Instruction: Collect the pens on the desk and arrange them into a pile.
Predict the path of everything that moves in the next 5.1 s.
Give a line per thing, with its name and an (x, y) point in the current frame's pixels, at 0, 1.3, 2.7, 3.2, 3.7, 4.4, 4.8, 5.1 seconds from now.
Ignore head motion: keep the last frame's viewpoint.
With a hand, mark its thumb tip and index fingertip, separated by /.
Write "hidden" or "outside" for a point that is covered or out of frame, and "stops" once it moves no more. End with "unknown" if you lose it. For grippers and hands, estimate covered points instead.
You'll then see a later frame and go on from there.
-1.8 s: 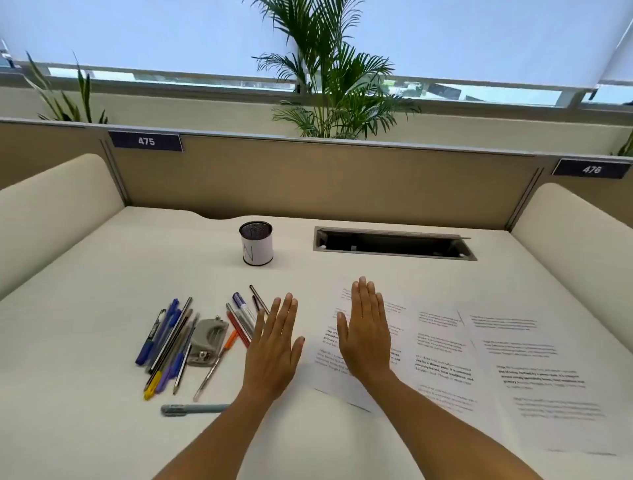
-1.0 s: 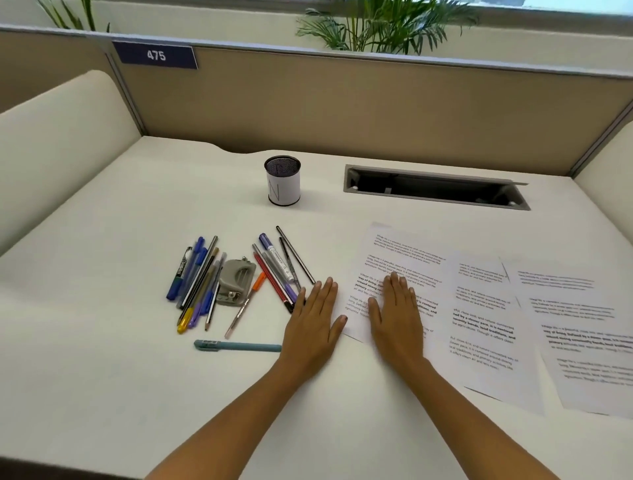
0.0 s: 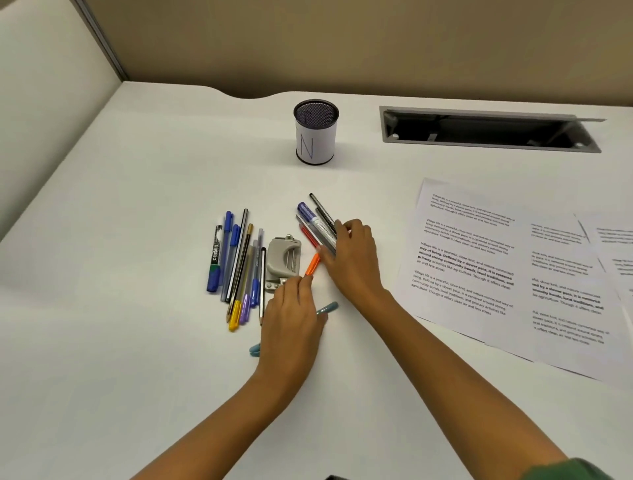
bunch of assorted pens: (272, 262) (271, 263) (238, 259) (239, 258) (231, 253) (241, 253) (248, 249) (239, 223)
left hand: (322, 331)/(304, 290) (272, 269)/(269, 268) (233, 248)/(199, 242) (219, 241)/(210, 246) (203, 227)/(214, 250) (200, 252)/(211, 255) (183, 233)/(165, 244) (197, 230)/(175, 236)
right hand: (321, 244)/(339, 223) (358, 259)/(365, 251) (227, 293)/(254, 261) (216, 283)/(270, 243) (233, 258)/(246, 253) (236, 246)/(242, 235) (221, 241)/(237, 237) (216, 216)/(225, 212)

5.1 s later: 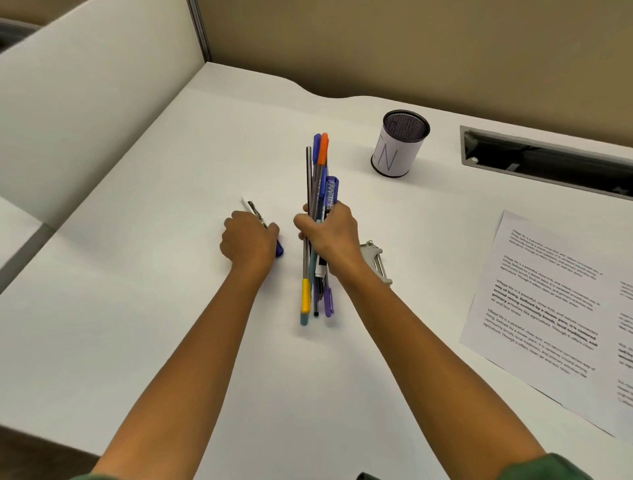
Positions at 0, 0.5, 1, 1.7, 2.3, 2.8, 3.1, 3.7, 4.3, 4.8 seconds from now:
bunch of assorted pens: (318, 228) (320, 178) (315, 209) (304, 236) (304, 222) (302, 227) (307, 228) (264, 218) (209, 249) (202, 257)
left hand: (269, 225)/(244, 227) (309, 213)/(295, 200) (322, 237)/(302, 213) (300, 236)/(297, 238) (315, 261)/(293, 211) (330, 195)/(335, 178) (333, 175)/(330, 196) (288, 226)/(264, 207) (229, 241)/(199, 239) (229, 233)/(175, 232)
right hand: (300, 217)/(307, 214) (294, 180)/(310, 174) (285, 208)/(306, 192) (274, 232)/(290, 214) (277, 224)/(285, 217) (274, 234)/(281, 233) (273, 244)/(283, 236) (256, 245)/(256, 231) (266, 288)/(275, 260) (281, 287)/(280, 263)

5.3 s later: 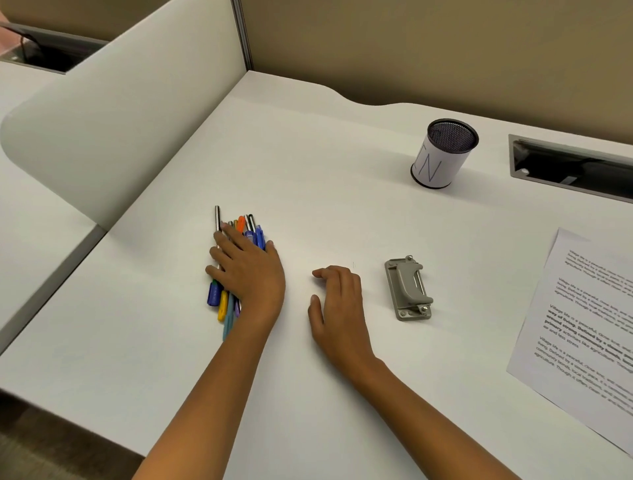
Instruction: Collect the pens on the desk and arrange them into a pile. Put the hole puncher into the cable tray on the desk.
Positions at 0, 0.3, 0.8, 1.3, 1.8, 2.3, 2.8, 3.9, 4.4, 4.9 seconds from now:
gray metal hole puncher: (408, 288) (408, 288) (408, 288) (408, 288) (408, 288) (408, 288) (410, 293) (583, 190) (554, 190) (571, 192)
left hand: (267, 241)/(221, 227) (269, 240)/(226, 222) (230, 277)/(206, 261) (231, 250)/(217, 243) (264, 263)/(264, 247) (375, 310)/(359, 274) (385, 324)/(359, 284) (515, 310)/(493, 273) stops
right hand: (319, 297)/(317, 275) (321, 297)/(317, 275) (320, 296)/(317, 276) (321, 296)/(316, 276) (333, 293)/(329, 270) (434, 306)/(419, 272) (430, 298)/(391, 283) (574, 200)/(592, 177) (547, 199)/(561, 171) (607, 214)/outside

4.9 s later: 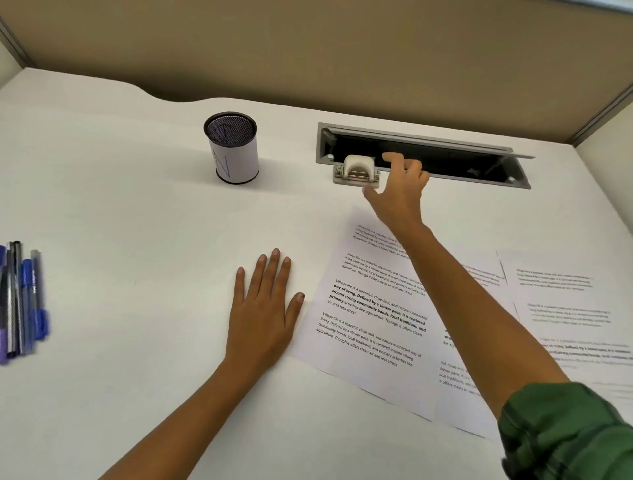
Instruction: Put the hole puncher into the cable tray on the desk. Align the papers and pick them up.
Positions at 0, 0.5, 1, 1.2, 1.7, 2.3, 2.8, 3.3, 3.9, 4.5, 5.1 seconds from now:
stack of printed paper sheets: (445, 327) (445, 327) (464, 322) (462, 321) (420, 317) (404, 315) (383, 311) (377, 308) (384, 285) (393, 209) (401, 254)
left hand: (295, 293)/(283, 259) (309, 291)/(302, 268) (320, 332)/(317, 293) (325, 343)/(323, 302) (328, 354)/(325, 313) (331, 362)/(330, 319) (333, 357)/(336, 325) (329, 355)/(332, 322) (329, 334)/(315, 297) (326, 226)/(333, 211) (321, 254)/(343, 263)
right hand: (369, 189)/(388, 160) (463, 305)/(471, 280) (557, 373)/(575, 355) (543, 378)/(559, 366) (442, 373)/(461, 352) (488, 366)/(522, 363) (406, 351)/(458, 344) (413, 343)/(461, 336) (480, 316)/(477, 298) (494, 297)/(498, 293) (489, 308)/(495, 297)

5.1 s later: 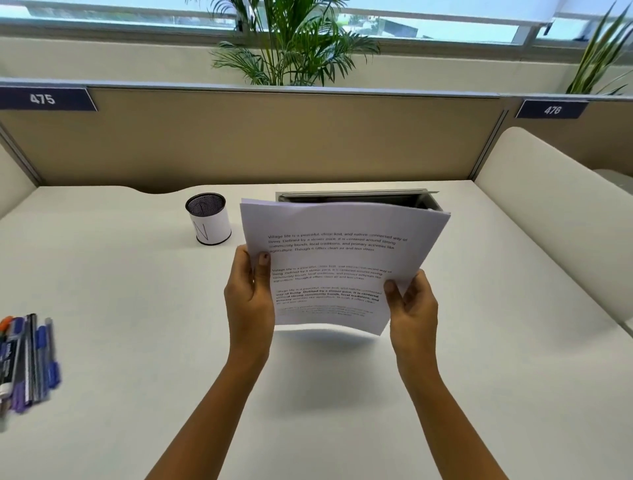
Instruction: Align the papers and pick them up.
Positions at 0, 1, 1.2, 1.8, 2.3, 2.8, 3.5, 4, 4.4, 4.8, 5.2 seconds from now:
stack of printed paper sheets: (336, 265) (338, 274) (337, 277) (290, 234) (311, 267) (313, 280) (313, 291) (312, 296) (297, 262) (324, 221) (309, 235)
left hand: (263, 255)/(276, 257) (270, 296)/(281, 298) (272, 302)/(281, 306) (255, 291)/(260, 286) (207, 307)/(215, 293) (216, 294)/(221, 287) (228, 314)/(236, 308) (227, 316)/(235, 311) (226, 307)/(229, 297) (212, 287)/(224, 283) (240, 258)/(249, 253)
right hand: (389, 282)/(389, 273) (389, 303)/(387, 294) (384, 306)/(383, 297) (352, 316)/(359, 295) (397, 294)/(391, 285) (397, 293)/(395, 289) (390, 306)/(388, 294) (387, 310)/(384, 303) (365, 294)/(370, 280) (366, 257)/(363, 246) (359, 251)/(356, 251)

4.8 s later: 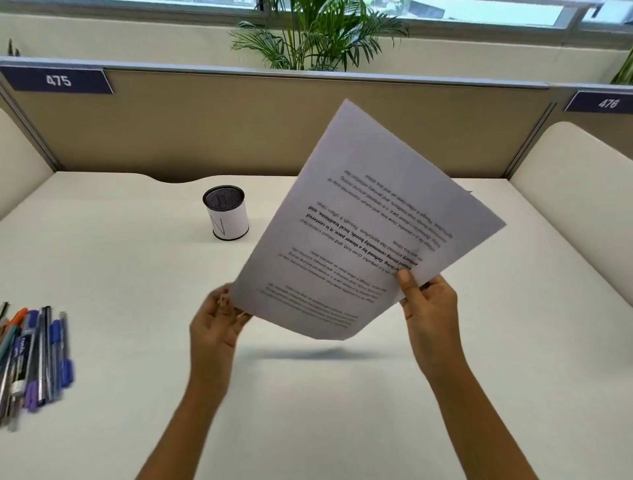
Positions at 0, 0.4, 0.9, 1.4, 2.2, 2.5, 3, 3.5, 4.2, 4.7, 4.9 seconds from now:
stack of printed paper sheets: (356, 228) (342, 245) (339, 267) (337, 266) (294, 211) (313, 253) (329, 288) (334, 301) (332, 295) (343, 263) (350, 269)
left hand: (232, 294)/(244, 290) (264, 269)/(274, 263) (268, 297)/(276, 292) (267, 307)/(276, 305) (276, 297)/(277, 280) (202, 288)/(203, 273) (229, 300)/(231, 292) (242, 316)/(248, 309) (244, 320)/(248, 310) (295, 334)/(297, 322) (312, 337)/(311, 324)
right hand: (402, 270)/(397, 256) (397, 264)/(394, 265) (393, 295)/(389, 286) (387, 305)/(381, 295) (369, 310)/(367, 288) (409, 295)/(404, 282) (427, 294)/(423, 291) (415, 313)/(412, 300) (424, 304)/(425, 300) (358, 314)/(363, 297) (369, 311)/(372, 297)

